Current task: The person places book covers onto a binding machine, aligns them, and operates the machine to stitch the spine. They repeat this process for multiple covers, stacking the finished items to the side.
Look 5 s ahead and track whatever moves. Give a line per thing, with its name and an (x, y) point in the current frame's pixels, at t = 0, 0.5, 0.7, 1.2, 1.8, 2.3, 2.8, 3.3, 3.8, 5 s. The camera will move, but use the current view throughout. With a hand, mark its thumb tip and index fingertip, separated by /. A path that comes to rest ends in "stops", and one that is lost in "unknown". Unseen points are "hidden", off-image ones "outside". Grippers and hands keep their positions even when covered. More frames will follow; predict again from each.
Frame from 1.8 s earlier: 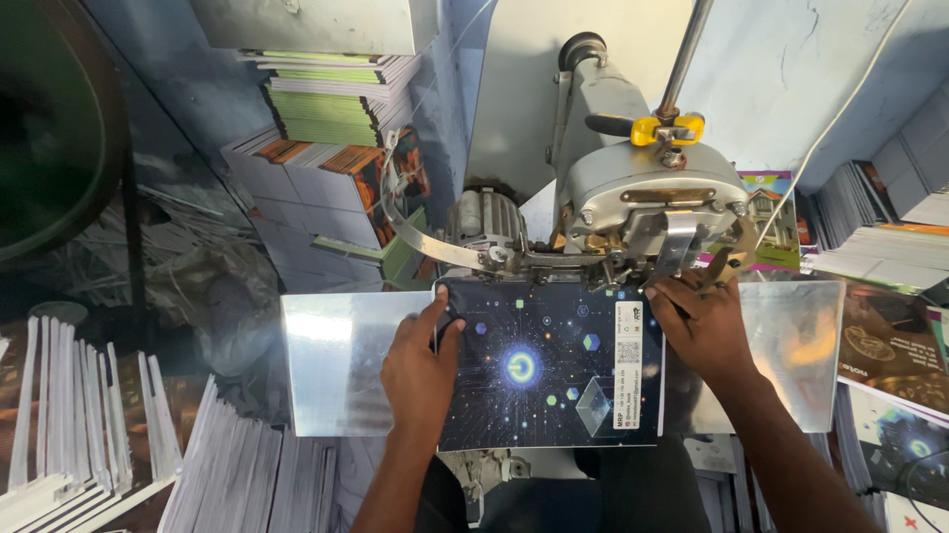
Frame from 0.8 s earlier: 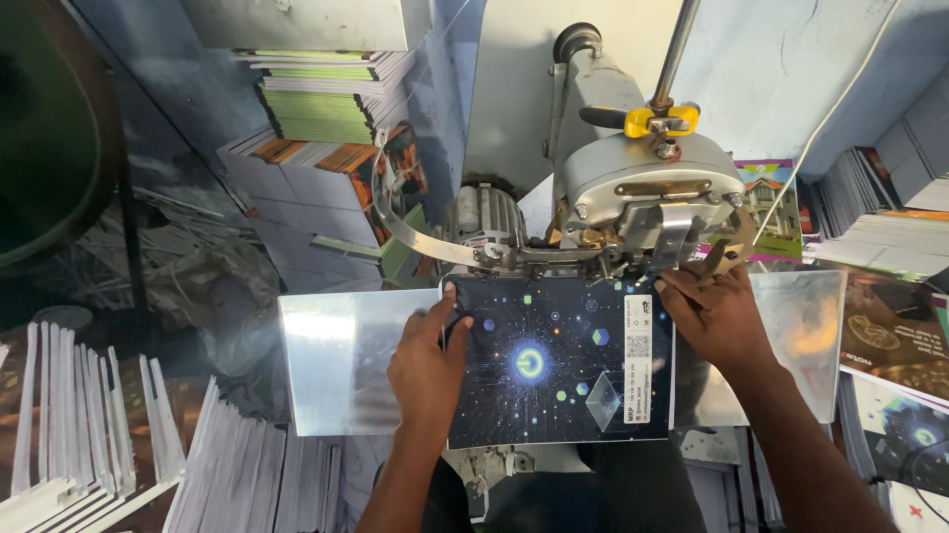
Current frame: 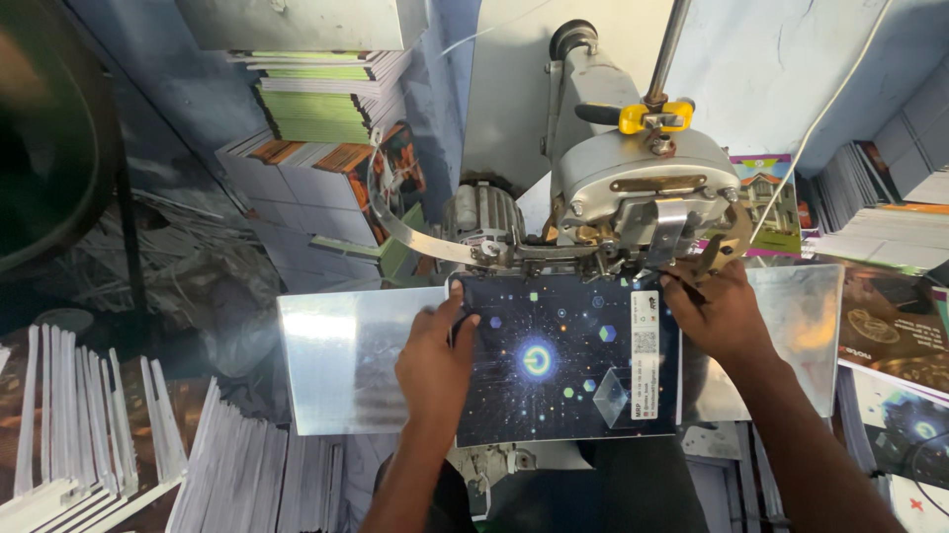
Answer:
dark space-patterned notebook: (566, 357) (598, 357) (609, 356) (628, 357) (632, 359) (668, 356) (689, 355) (707, 355) (708, 355) (765, 345)
left hand: (475, 319)/(458, 290) (509, 320)/(493, 289) (520, 319)/(505, 284) (540, 323)/(525, 289) (542, 329)/(529, 290) (574, 328)/(561, 284) (589, 335)/(579, 297) (606, 339)/(597, 299) (607, 342)/(597, 300) (670, 381)/(653, 347)
right hand: (668, 286)/(665, 269) (644, 288)/(644, 273) (650, 288)/(651, 275) (671, 291)/(674, 267) (674, 291)/(678, 269) (637, 292)/(644, 281) (656, 291)/(665, 271) (673, 291)/(680, 266) (673, 293)/(679, 269) (764, 315)/(765, 264)

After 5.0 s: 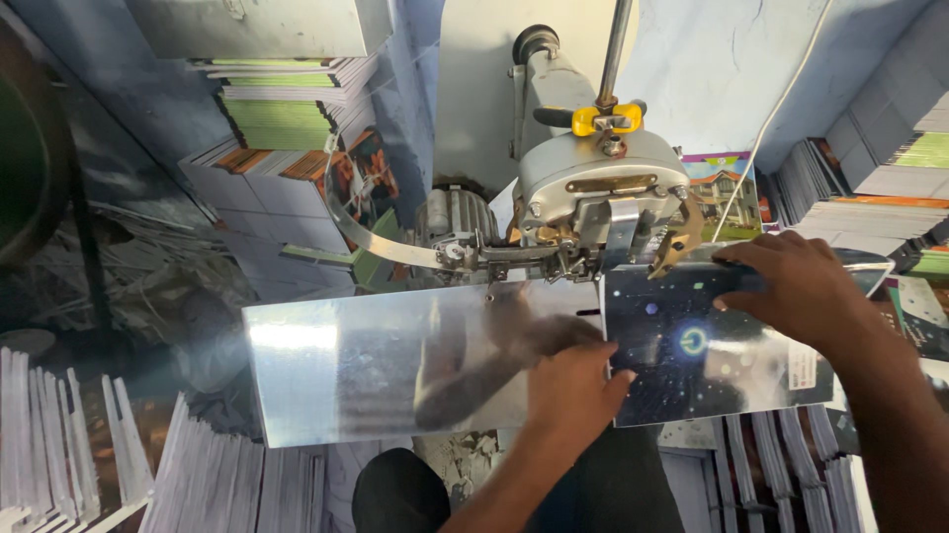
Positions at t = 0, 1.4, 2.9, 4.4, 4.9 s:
dark space-patterned notebook: (724, 336) (860, 292) (805, 348) (839, 378) (804, 367)
left hand: (633, 376)/(617, 343) (898, 386)/(878, 312) (715, 321)/(724, 325) (673, 335)/(674, 316) (666, 340)/(668, 320)
right hand: (723, 306)/(722, 257) (875, 336)/(880, 314) (852, 431)/(838, 410) (853, 442)/(855, 433) (776, 396)/(774, 390)

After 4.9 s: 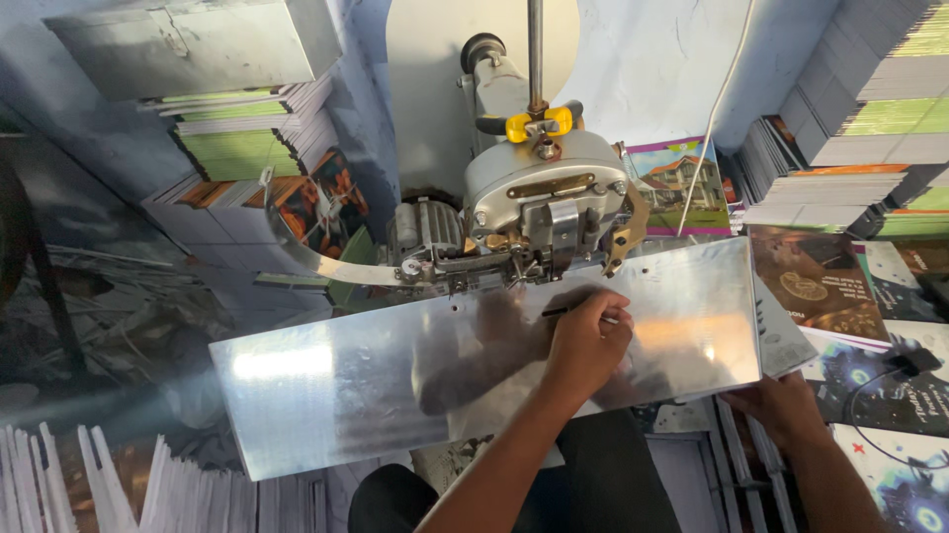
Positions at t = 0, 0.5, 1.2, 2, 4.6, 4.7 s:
left hand: (624, 326)/(625, 306) (623, 325)/(624, 301) (626, 324)/(625, 298) (542, 340)/(537, 309) unknown
right hand: (747, 369)/(746, 363) (793, 333)/(814, 336) (635, 287)/(647, 247) (581, 313)/(586, 276) (448, 355)/(434, 320) (449, 355)/(435, 320)

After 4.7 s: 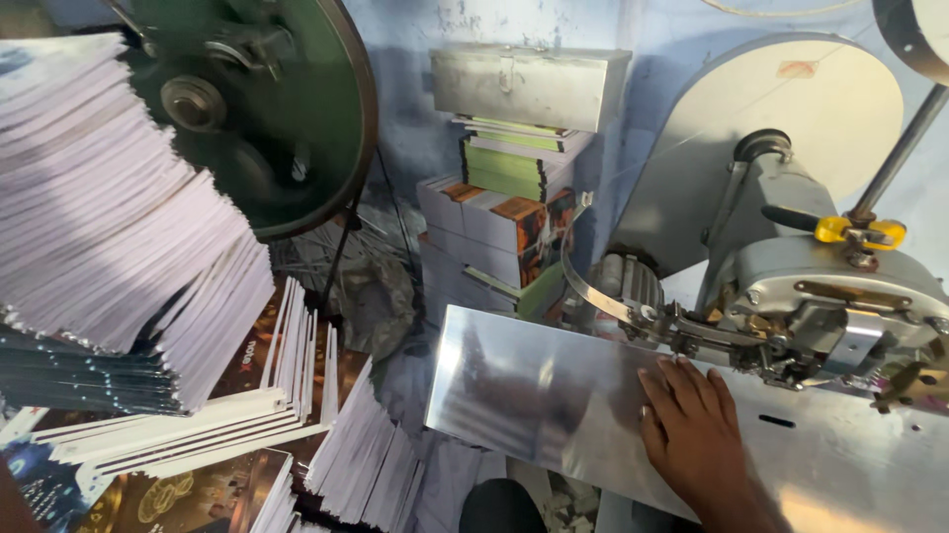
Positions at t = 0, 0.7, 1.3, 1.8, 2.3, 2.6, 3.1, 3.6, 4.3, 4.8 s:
dark space-patterned notebook: (37, 59) outside (31, 134) (211, 238) (445, 319) (523, 339) (630, 379) (667, 445) (621, 485) (586, 473)
right hand: (647, 411)/(646, 372) (575, 415)/(583, 381) (323, 198)/(281, 253) (358, 286)/(343, 265) (566, 363)/(547, 329) (642, 390)/(619, 361) (729, 440)/(710, 410) (789, 511)/(768, 465) outside/(777, 485) outside/(738, 510)

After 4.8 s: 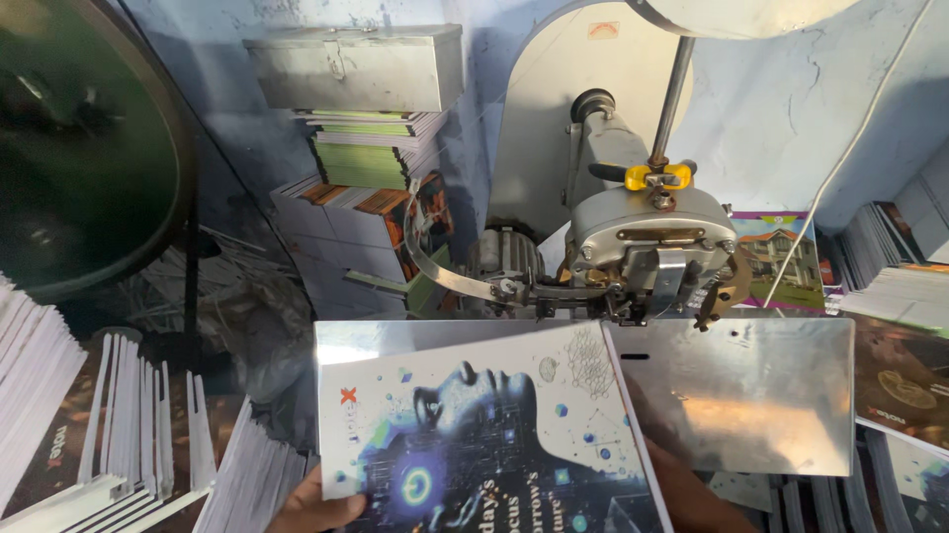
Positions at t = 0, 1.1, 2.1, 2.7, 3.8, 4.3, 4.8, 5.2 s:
dark space-patterned notebook: (482, 452) (278, 383) (387, 386) (396, 388) (530, 390) (556, 388) stops
left hand: (356, 499)/(364, 450) (136, 418)/(152, 409) (300, 346)/(294, 334) (313, 348)/(307, 338) (440, 340)/(426, 338) (467, 340)/(451, 339) stops
right hand: (633, 513)/(608, 445) (412, 404)/(393, 396) (460, 338)/(467, 359) (470, 342)/(498, 372) (608, 337)/(638, 358) (637, 344)/(652, 312) stops

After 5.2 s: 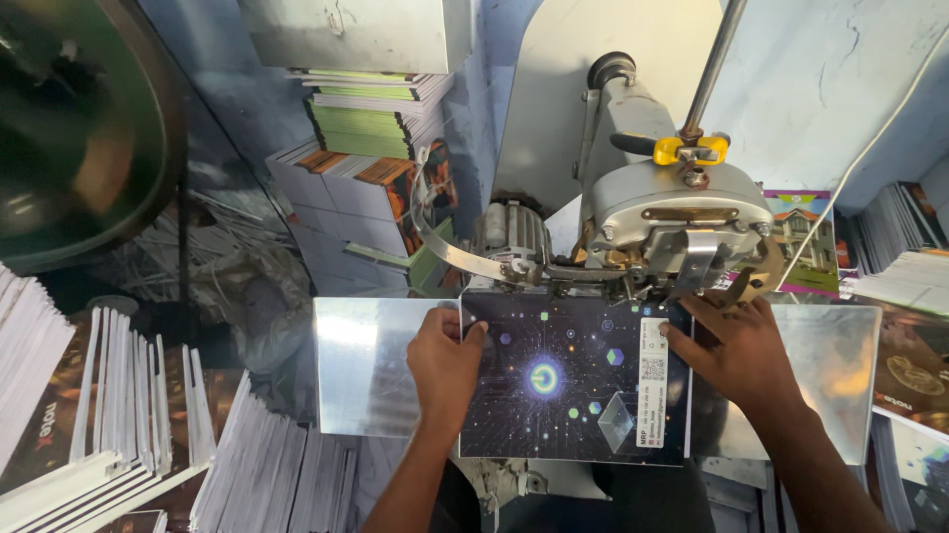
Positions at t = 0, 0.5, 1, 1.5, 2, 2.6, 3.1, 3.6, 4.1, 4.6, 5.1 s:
dark space-patterned notebook: (574, 379) (579, 378) (615, 381) (647, 382) (651, 383) (691, 383) (721, 386) (733, 384) (738, 386) (737, 387) (770, 389)
left hand: (482, 324)/(464, 321) (488, 329)/(480, 312) (524, 344)/(522, 315) (557, 347)/(557, 317) (561, 347)/(562, 319) (592, 352)/(597, 316) (621, 364)/(624, 322) (633, 368)/(634, 322) (635, 368)/(638, 321) (636, 370)/(637, 319) (686, 411)/(676, 337)
right hand: (667, 334)/(682, 298) (671, 336)/(685, 298) (673, 340)/(682, 298) (687, 336)/(707, 297) (693, 336)/(708, 293) (673, 340)/(677, 301) (664, 330)/(682, 308) (676, 331)/(698, 307) (679, 333)/(702, 305) (707, 345)/(712, 322) (765, 351)/(764, 289)

